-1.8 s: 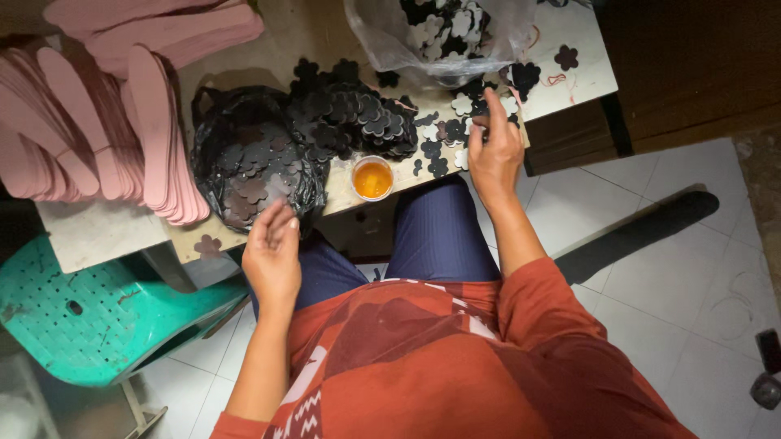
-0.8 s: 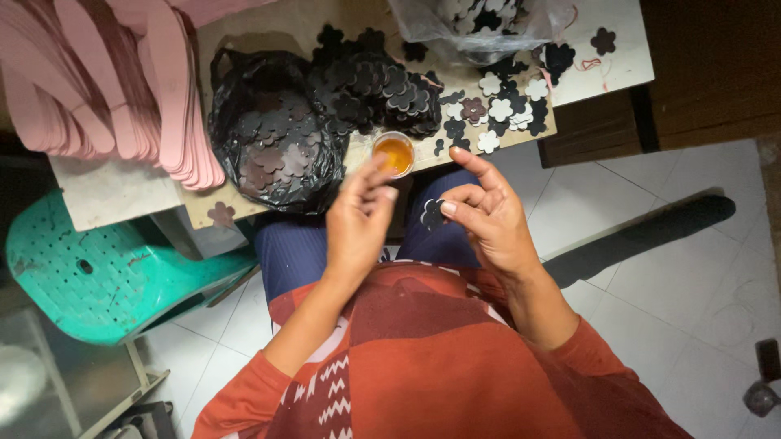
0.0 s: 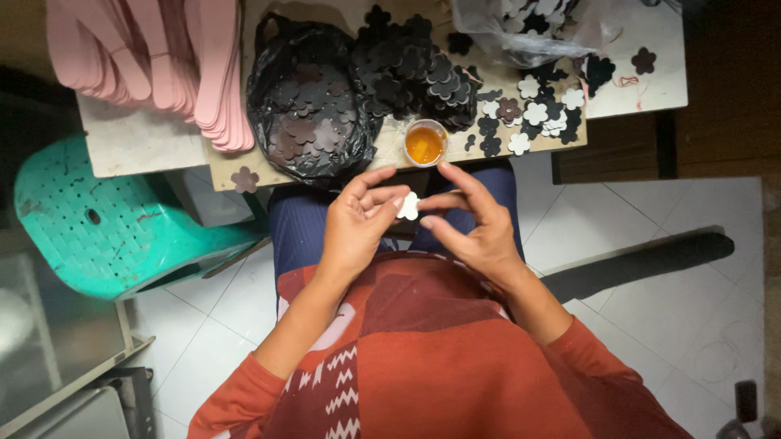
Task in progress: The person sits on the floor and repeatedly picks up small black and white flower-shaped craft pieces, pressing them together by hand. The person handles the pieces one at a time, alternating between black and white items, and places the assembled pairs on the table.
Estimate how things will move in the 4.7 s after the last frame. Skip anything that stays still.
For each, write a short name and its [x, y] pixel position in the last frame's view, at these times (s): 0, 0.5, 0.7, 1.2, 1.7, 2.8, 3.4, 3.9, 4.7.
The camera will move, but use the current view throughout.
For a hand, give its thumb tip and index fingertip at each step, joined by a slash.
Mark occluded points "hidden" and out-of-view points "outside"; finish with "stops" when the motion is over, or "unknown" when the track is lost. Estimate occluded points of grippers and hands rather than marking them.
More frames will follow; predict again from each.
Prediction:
black flower cutout with white back: [408, 206] [395, 202] [389, 205] [382, 209] [372, 208] [377, 202] [385, 212] stops
left hand: [399, 200]/[392, 170] [382, 204]/[365, 162] [375, 208]/[362, 171] [373, 213]/[362, 178] [364, 210]/[354, 178] [363, 200]/[353, 173] [373, 205]/[366, 176] stops
right hand: [430, 219]/[446, 163] [435, 204]/[418, 189] [463, 180]/[444, 166] [420, 169]/[428, 145] [396, 170]/[413, 145] [417, 208]/[426, 198] [403, 226]/[389, 212] [407, 228]/[392, 215] [430, 229]/[426, 206]

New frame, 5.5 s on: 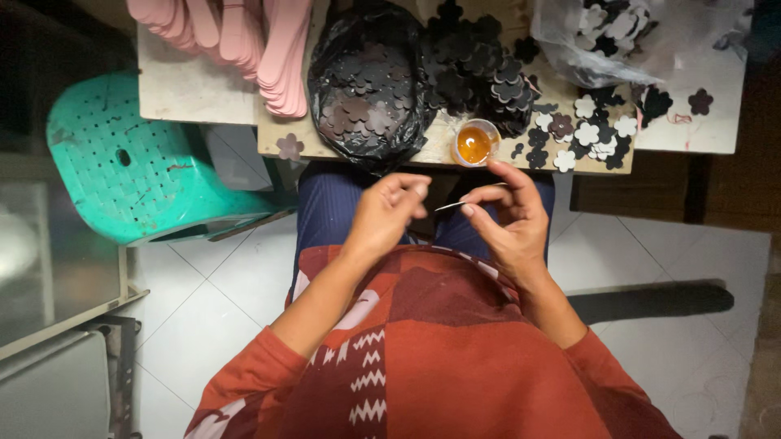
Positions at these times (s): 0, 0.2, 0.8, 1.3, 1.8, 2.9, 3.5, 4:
black flower cutout with white back: [449, 206] [452, 200] [449, 198] [448, 199] [453, 206] [475, 191] [472, 190] [463, 192]
brown flower cutout: hidden hidden hidden [419, 197] [418, 205] [436, 213] [437, 213] [427, 198]
left hand: [425, 187]/[430, 178] [364, 137]/[362, 132] [351, 104]/[340, 101] [413, 192]/[407, 192] [419, 196]/[424, 185] [415, 192]/[432, 180] [415, 191]/[434, 181] [394, 178]/[418, 168]
right hand: [465, 211]/[491, 164] [468, 206]/[495, 160] [465, 206]/[487, 163] [466, 205]/[483, 162] [470, 212]/[485, 170] [494, 195]/[509, 159] [489, 194]/[506, 159] [480, 194]/[496, 161]

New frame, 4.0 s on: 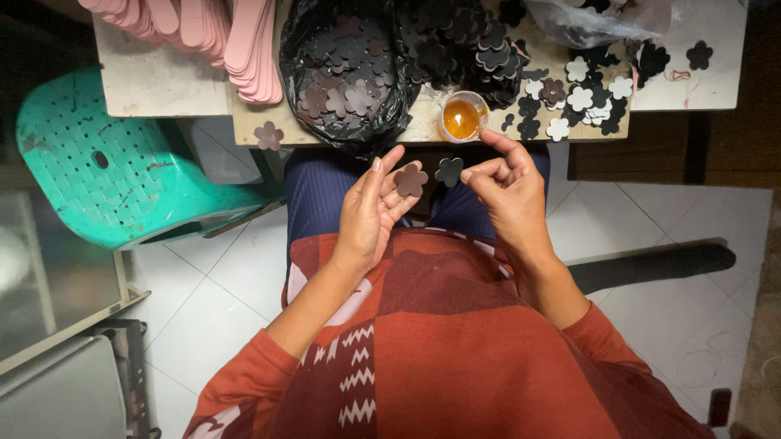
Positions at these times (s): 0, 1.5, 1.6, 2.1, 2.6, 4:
black flower cutout with white back: [449, 172] [423, 191] [423, 191] [422, 193] [421, 191] [425, 186]
left hand: [374, 162]/[400, 149] [395, 169]/[414, 160] [395, 170]/[415, 161] [396, 170]/[416, 162] [419, 189]/[413, 156] [422, 187]/[403, 151]
right hand: [466, 173]/[482, 136] [441, 187]/[450, 144] [441, 188]/[448, 145] [438, 188]/[446, 145] [437, 188]/[447, 144] [437, 186]/[452, 139]

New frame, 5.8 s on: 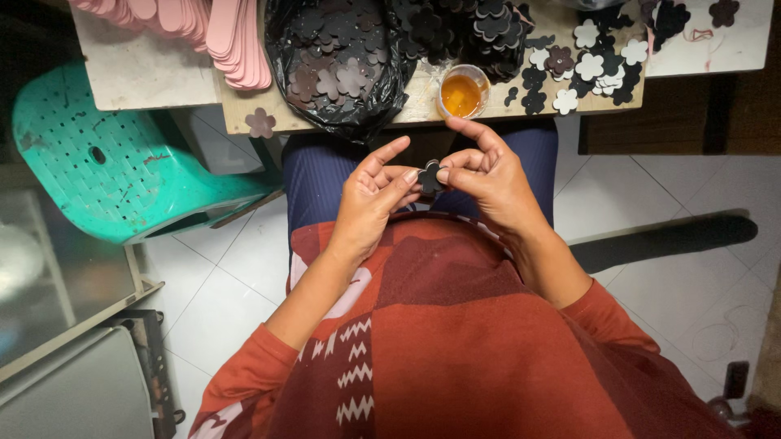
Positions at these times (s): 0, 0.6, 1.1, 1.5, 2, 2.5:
left hand: [410, 175]/[405, 142] [404, 169]/[391, 142] [401, 166]/[389, 139] [414, 170]/[388, 134] [422, 177]/[396, 136] [429, 179]/[395, 127]
right hand: [445, 171]/[451, 123] [441, 166]/[449, 121] [444, 166]/[457, 117] [453, 154]/[464, 112] [441, 168]/[453, 121] [443, 167]/[456, 118]

